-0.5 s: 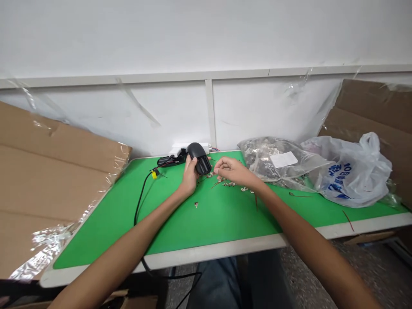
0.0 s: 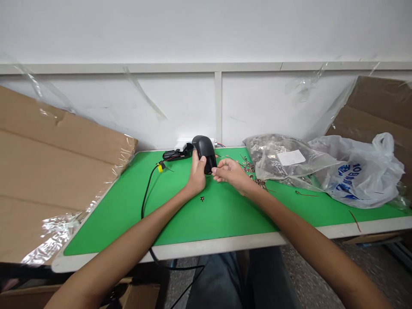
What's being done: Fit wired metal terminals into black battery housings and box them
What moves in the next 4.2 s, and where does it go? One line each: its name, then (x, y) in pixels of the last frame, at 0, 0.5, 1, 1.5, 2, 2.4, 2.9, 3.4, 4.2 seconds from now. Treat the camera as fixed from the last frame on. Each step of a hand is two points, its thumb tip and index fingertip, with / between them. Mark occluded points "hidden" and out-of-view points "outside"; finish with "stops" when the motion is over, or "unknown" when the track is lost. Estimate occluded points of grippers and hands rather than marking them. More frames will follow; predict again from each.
black battery housing: (205, 154) (207, 154) (207, 153) (212, 150) (221, 145) stops
left hand: (205, 157)/(207, 150) (208, 159)/(209, 152) (207, 161)/(209, 152) (204, 155)/(204, 148) (219, 166)/(212, 154) (217, 170)/(220, 168) (218, 169)/(221, 166) (220, 167)/(215, 161) (217, 170)/(220, 167)
right hand: (209, 170)/(218, 168) (209, 173)/(219, 170) (208, 174)/(220, 170) (213, 168)/(217, 163) (220, 158)/(224, 157) (219, 160)/(224, 160) (222, 158)/(226, 159) (224, 157)/(226, 156) (221, 159)/(224, 159)

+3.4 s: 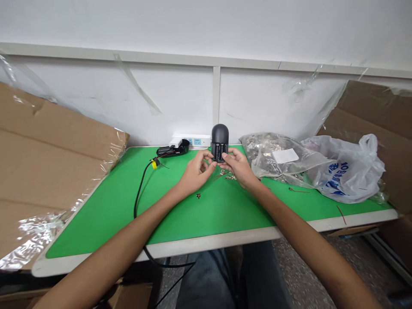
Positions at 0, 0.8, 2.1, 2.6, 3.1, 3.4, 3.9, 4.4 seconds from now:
left hand: (217, 164)/(212, 158) (214, 166)/(217, 164) (218, 167)/(220, 164) (218, 167)/(220, 164) (216, 163)/(211, 153) (216, 165)/(215, 159) (217, 165)/(213, 160) (219, 163)/(216, 159)

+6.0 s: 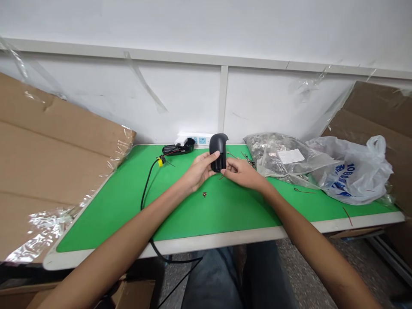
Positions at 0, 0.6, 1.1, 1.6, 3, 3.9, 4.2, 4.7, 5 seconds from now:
black battery housing: (218, 152) (200, 145) (210, 153) (212, 154) (215, 158) (217, 159) (218, 160) (221, 165) (221, 165)
metal terminal with red wire: hidden hidden hidden (229, 171) (237, 153) (238, 152) (235, 151) (221, 164) (221, 164)
left hand: (221, 154)/(219, 157) (199, 143)/(206, 147) (208, 150)/(218, 153) (209, 150)/(219, 154) (213, 154)/(223, 160) (214, 154)/(225, 161) (215, 155)/(227, 162) (213, 155)/(229, 174) (216, 157)/(230, 175)
right hand: (222, 171)/(227, 174) (241, 168)/(237, 167) (236, 168)/(236, 172) (234, 170)/(233, 172) (235, 152)/(234, 153) (238, 150)/(236, 151) (234, 151)/(232, 151) (224, 165)/(224, 164) (226, 166)/(224, 167)

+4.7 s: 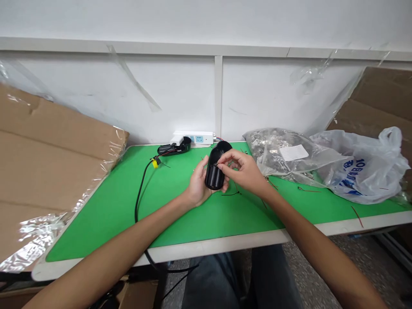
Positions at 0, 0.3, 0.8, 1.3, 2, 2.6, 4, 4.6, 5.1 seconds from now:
black battery housing: (217, 166) (217, 166) (215, 166) (216, 166) (217, 166) (218, 163) (224, 170) stops
metal terminal with red wire: (217, 165) (217, 164) (216, 165) (216, 163) (215, 166) (217, 165) (222, 182) (223, 184) (217, 180)
left hand: (209, 155)/(226, 175) (211, 157)/(227, 176) (212, 157)/(226, 175) (212, 158)/(227, 173) (214, 158)/(228, 172) (215, 156)/(218, 160) (222, 177)/(226, 163) (224, 179)/(226, 166) unknown
right hand: (220, 166)/(220, 164) (223, 167)/(220, 167) (222, 168)/(220, 168) (223, 166)/(221, 165) (222, 170)/(219, 171) (223, 165)/(221, 157) (224, 177)/(225, 156) stops

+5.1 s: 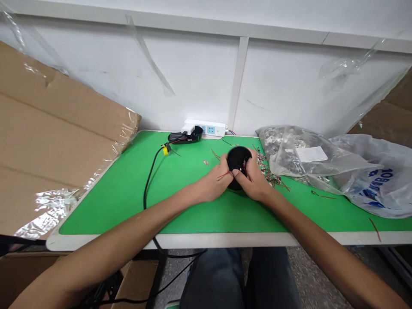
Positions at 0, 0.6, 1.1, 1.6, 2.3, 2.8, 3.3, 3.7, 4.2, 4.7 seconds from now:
black battery housing: (239, 164) (241, 164) (240, 165) (239, 165) (240, 165) (245, 165) (244, 164) (242, 164) (239, 165) (250, 180)
metal terminal with red wire: (229, 173) (239, 175) (237, 178) (237, 176) (240, 176) (245, 173) (244, 168) (240, 163) (238, 162) hidden
right hand: (233, 172)/(239, 150) (238, 171)/(237, 153) (236, 172)/(237, 154) (236, 170)/(236, 153) (236, 170)/(236, 154) (245, 164)/(241, 149) (248, 162)/(242, 149) (246, 162)/(242, 148) (246, 160)/(242, 147) (255, 144)/(233, 157)

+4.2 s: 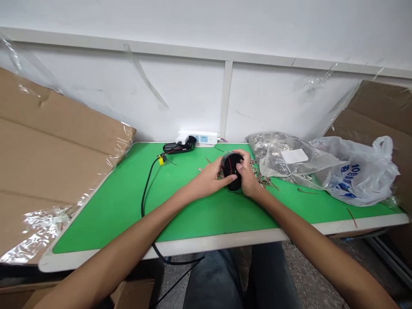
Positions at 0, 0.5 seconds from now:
black battery housing: (232, 170) (243, 182)
left hand: (237, 177)/(234, 160) (231, 179)/(247, 174)
right hand: (238, 164)/(234, 153) (245, 150)/(226, 162)

